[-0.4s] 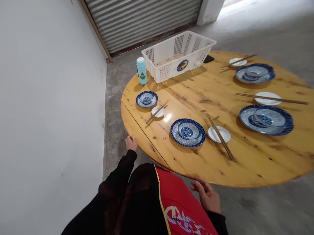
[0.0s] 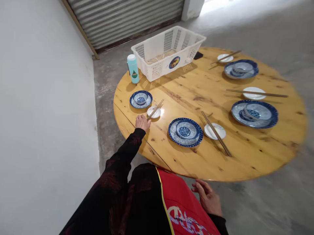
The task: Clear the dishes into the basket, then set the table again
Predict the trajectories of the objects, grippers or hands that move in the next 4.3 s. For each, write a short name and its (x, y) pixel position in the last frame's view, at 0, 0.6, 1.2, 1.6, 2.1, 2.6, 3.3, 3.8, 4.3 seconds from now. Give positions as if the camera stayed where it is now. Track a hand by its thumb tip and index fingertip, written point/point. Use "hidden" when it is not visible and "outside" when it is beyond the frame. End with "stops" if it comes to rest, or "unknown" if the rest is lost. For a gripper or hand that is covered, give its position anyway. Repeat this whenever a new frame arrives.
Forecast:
pair of brown wooden chopsticks: (155, 111) (152, 108) (176, 125) (209, 131) (255, 148) outside outside outside outside
pair of brown wooden chopsticks: (216, 133) (216, 133) (214, 127) (215, 138) (254, 152) outside outside outside outside
left hand: (149, 120)/(144, 117) (149, 117)/(148, 117) (174, 137)/(175, 142) (210, 142)/(211, 148) (255, 162)/(245, 171) outside outside outside outside
right hand: (197, 183)/(195, 182) (205, 178)/(202, 177) (217, 143)/(219, 144) (204, 155)/(196, 160) (226, 172)/(214, 165) outside/(294, 207) outside outside outside

